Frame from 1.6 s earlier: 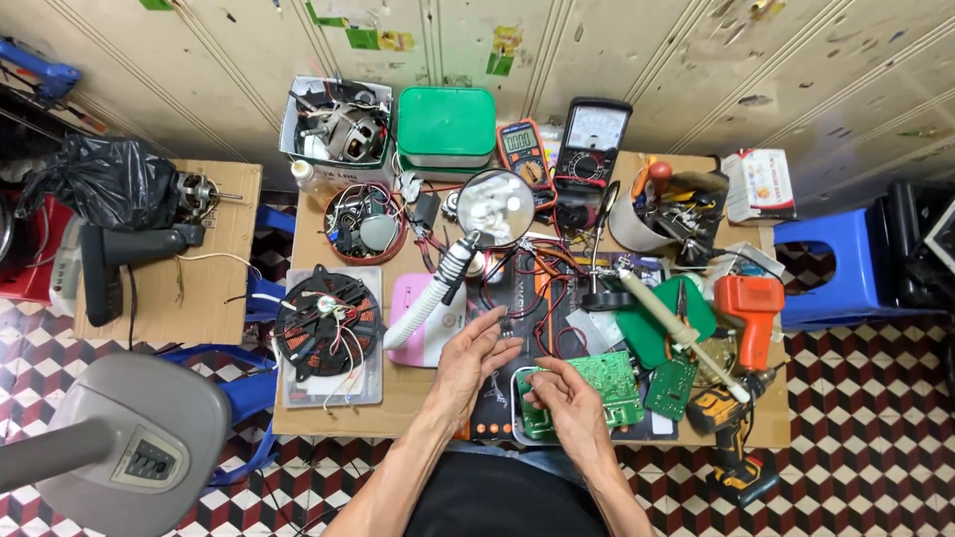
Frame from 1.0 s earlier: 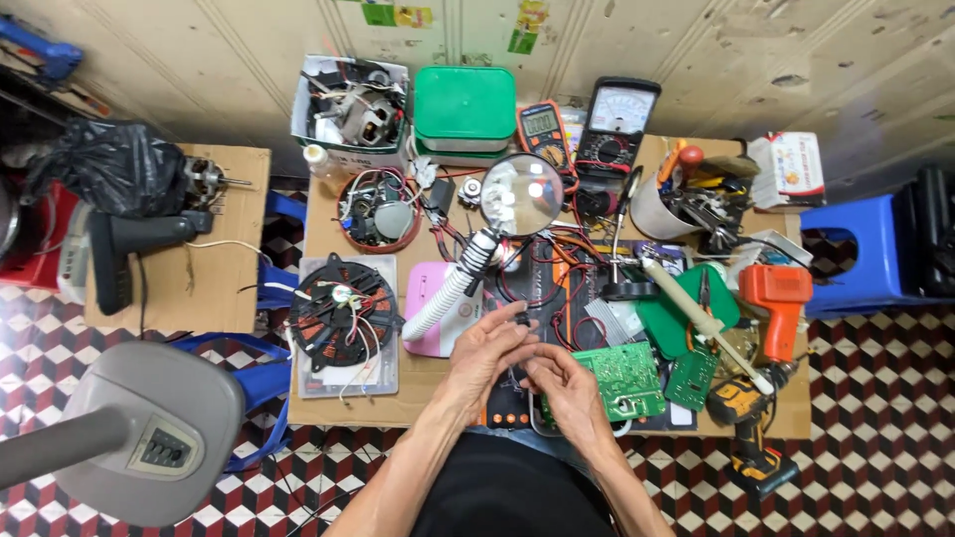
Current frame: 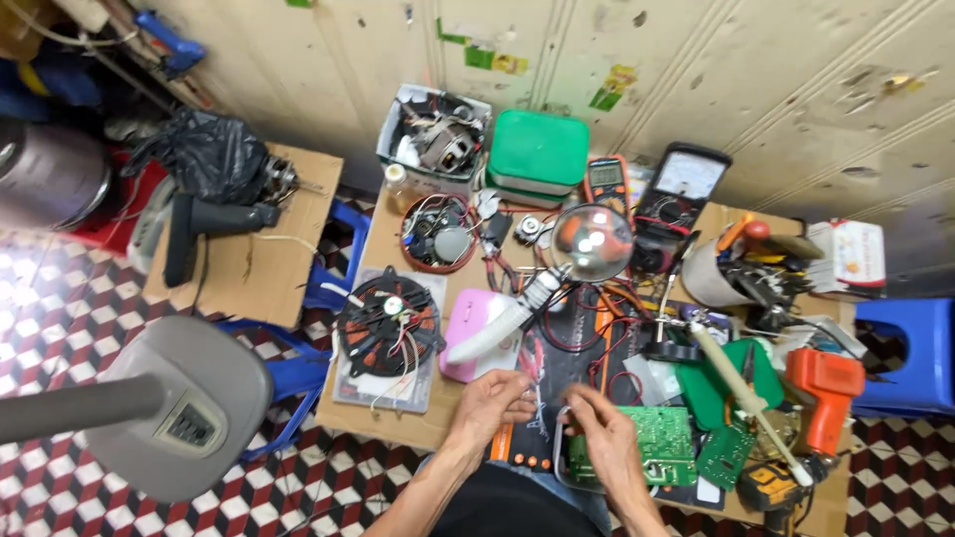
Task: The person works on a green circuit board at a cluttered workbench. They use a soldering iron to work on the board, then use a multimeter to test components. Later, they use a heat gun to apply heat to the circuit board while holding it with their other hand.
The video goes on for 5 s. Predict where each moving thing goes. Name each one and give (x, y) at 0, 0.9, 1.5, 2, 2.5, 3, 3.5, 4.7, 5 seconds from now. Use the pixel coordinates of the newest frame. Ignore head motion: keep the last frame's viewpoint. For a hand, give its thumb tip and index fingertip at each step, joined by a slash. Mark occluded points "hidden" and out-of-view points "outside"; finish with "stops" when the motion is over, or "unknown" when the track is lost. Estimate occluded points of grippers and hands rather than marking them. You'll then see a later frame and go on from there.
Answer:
left hand: (524, 379)/(527, 382) (570, 316)/(566, 327) (577, 312)/(568, 321) (597, 295)/(594, 298) (597, 271)/(599, 271) (563, 249)/(570, 246) (579, 270)/(570, 269) (631, 217)/(636, 228) (653, 280)/(646, 284)
right hand: (577, 401)/(572, 388) (598, 335)/(605, 318) (656, 239)/(655, 236) (610, 255)/(616, 237) (611, 255)/(604, 256) (602, 264)/(597, 264) (624, 269)/(624, 272) (664, 293)/(638, 310) (704, 258)/(680, 258)

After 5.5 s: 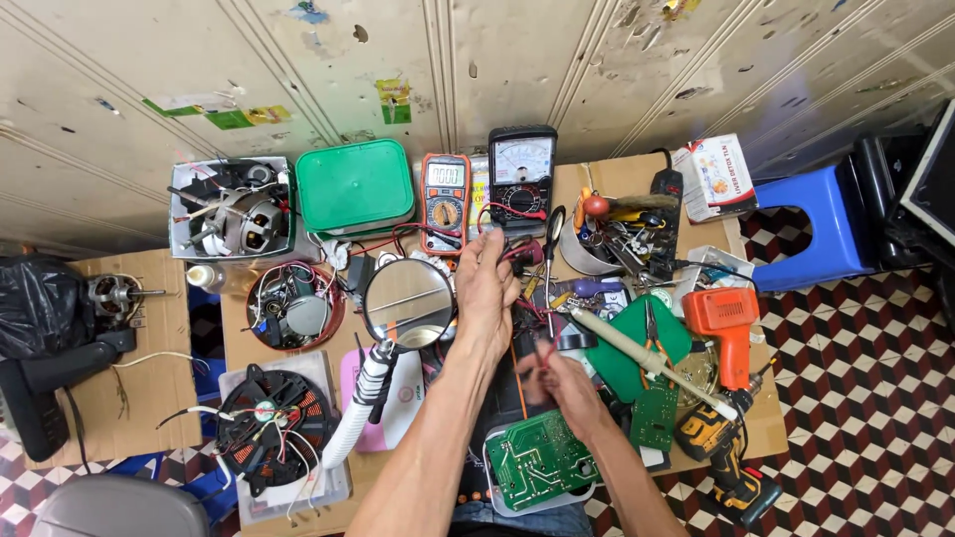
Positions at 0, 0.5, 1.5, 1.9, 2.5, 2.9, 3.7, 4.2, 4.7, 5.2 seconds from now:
small black electronic component: hidden hidden hidden hidden hidden hidden hidden (545, 438) (560, 454) (561, 439)
red multimeter probe: hidden hidden (505, 358) (506, 368) (706, 365) (683, 393) (635, 453) (652, 441) (616, 446) (602, 416)
black multimeter probe: hidden hidden hidden hidden hidden (642, 347) (616, 398) (602, 427) (586, 443) (574, 415)
left hand: (495, 235)/(495, 237) (552, 340)/(560, 341) (492, 350)/(498, 350) (495, 361)/(497, 372) (482, 366)/(482, 364) (471, 368)/(467, 364) (484, 422)/(485, 399) (530, 456)/(530, 410) (542, 462)/(550, 437) (546, 463)/(550, 431)
right hand: (541, 350)/(522, 367) (635, 272)/(597, 306) (558, 367)/(521, 357) (555, 410)/(506, 420) (669, 355)/(659, 364) (641, 385)/(625, 388) (602, 469)/(584, 451) (624, 447)/(602, 424) (574, 456)/(573, 440) (567, 432)/(562, 429)

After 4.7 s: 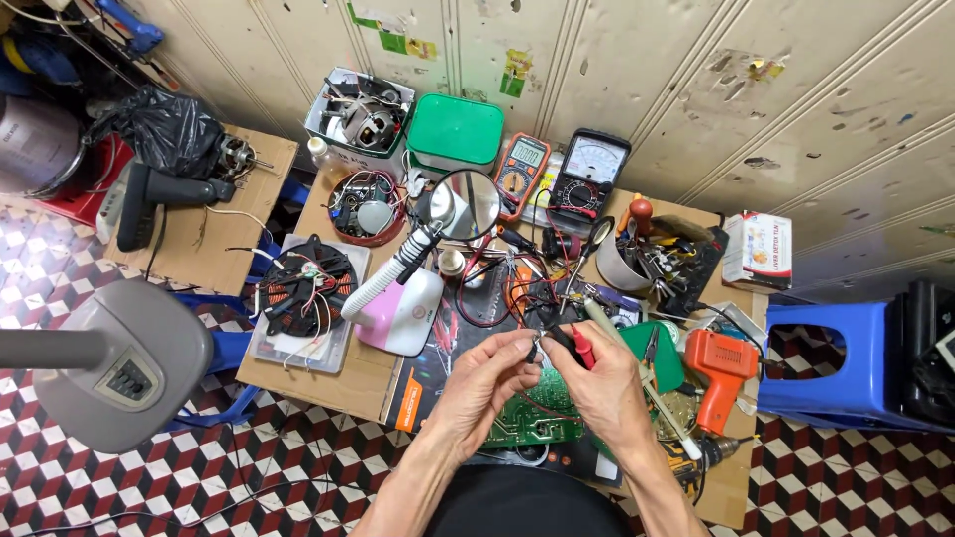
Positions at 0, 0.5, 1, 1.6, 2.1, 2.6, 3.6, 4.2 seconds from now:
small black electronic component: (536, 349) (540, 345) hidden hidden hidden hidden hidden (517, 317)
red multimeter probe: (583, 349) (580, 346) (587, 341) (576, 344) (582, 378) (606, 347) (579, 339) (594, 357)
black multimeter probe: (561, 339) (558, 338) (570, 337) (561, 336) (567, 359) (590, 331) (559, 332) (571, 341)
crumpled white tissue: hidden hidden hidden hidden hidden (504, 255) (498, 334) (379, 429)
left hand: (520, 344)/(533, 337) (522, 354)/(534, 341) (501, 344)/(503, 353) (502, 332)/(501, 316) (495, 227)/(490, 215) (500, 256)/(494, 260) (515, 336)/(495, 302) (512, 329)/(519, 320)
right hand: (547, 342)/(551, 334) (547, 347)/(543, 347) (560, 344)/(559, 351) (548, 348)/(550, 355) (552, 373)/(553, 381) (576, 347)/(576, 360) (552, 346)/(553, 356) (572, 350)/(557, 351)

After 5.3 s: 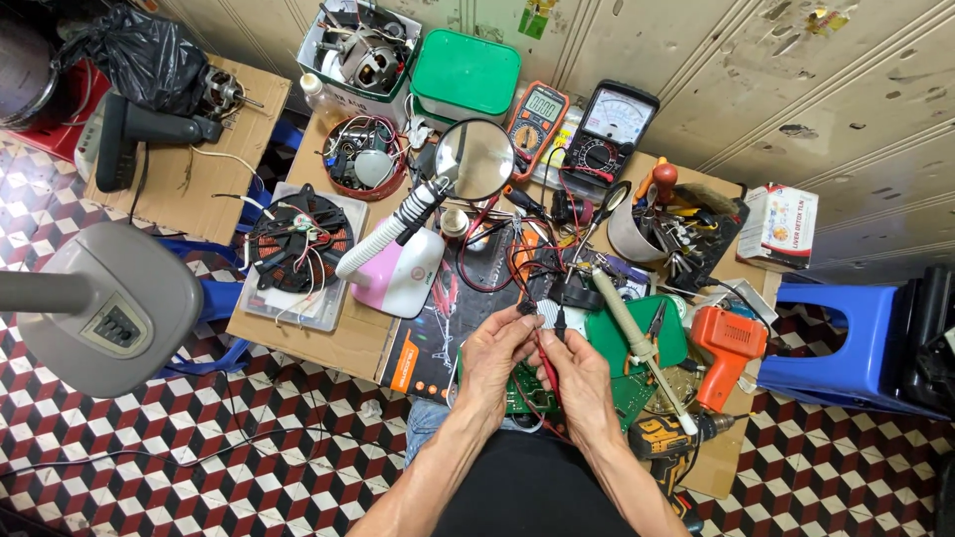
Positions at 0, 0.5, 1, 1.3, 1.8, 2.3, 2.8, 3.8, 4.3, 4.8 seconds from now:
small black electronic component: (527, 309) (527, 316) (532, 318) (526, 318) (519, 326) (512, 316) (514, 323) (514, 333) stops
red multimeter probe: (549, 370) (551, 368) (552, 370) (548, 369) (544, 379) (527, 374) (530, 385) stops
black multimeter probe: (560, 324) (563, 326) (563, 329) (562, 329) (559, 331) (582, 359) (551, 374) (554, 380) (558, 374) (556, 385)
left hand: (530, 322)/(530, 310) (526, 324)/(529, 311) (530, 328)/(541, 326) (525, 325)/(528, 324) (527, 335)/(523, 320) (518, 324)/(517, 311) (520, 332)/(517, 315) (525, 342)/(519, 325) stops
right hand: (547, 334)/(538, 339) (546, 339)/(539, 343) (547, 340)/(540, 344) (545, 340)/(539, 345) (543, 340)/(535, 344) (588, 327)/(587, 305) (540, 347)/(529, 335) (541, 351)/(532, 344) stops

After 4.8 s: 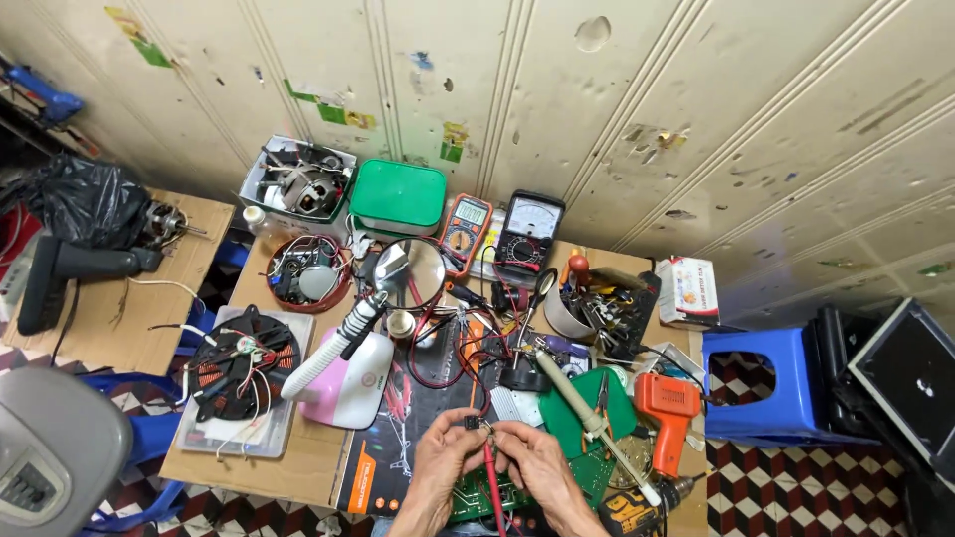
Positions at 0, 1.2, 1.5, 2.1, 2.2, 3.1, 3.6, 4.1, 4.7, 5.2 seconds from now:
black multimeter probe: (515, 473) (516, 469) (516, 467) (520, 468) (521, 468) (526, 467) (522, 466) (528, 463) (534, 466) (534, 469)

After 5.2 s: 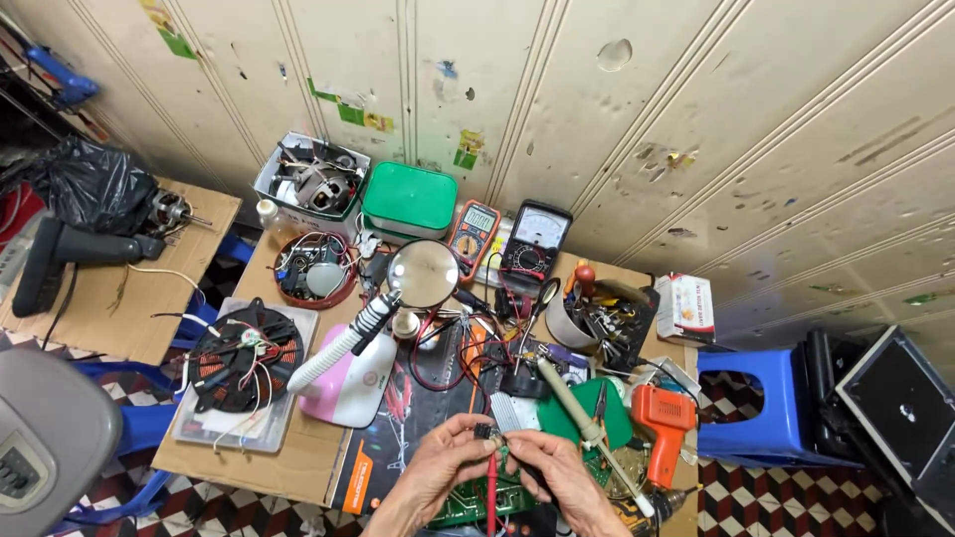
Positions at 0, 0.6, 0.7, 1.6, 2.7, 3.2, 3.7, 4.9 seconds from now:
small black electronic component: (482, 431) (482, 423) (479, 426) (468, 417) (459, 414) (460, 414) (460, 422) (464, 427)
black multimeter probe: (533, 474) (531, 464) (528, 463) (508, 450) (515, 450) (510, 452) (498, 461) (499, 479)
left hand: (488, 441)/(490, 425) (487, 434)/(489, 418) (486, 440)/(488, 421) (473, 427)/(473, 408) (460, 412)/(462, 403) (463, 416)/(463, 402) (460, 428)/(464, 412) (465, 436)/(469, 422)
right hand: (516, 443)/(502, 443) (515, 435)/(498, 437) (513, 439)/(499, 440) (495, 453)/(494, 455) (492, 449)/(494, 451) (488, 450)/(486, 446) (482, 461)/(475, 454) (489, 452)/(475, 443)

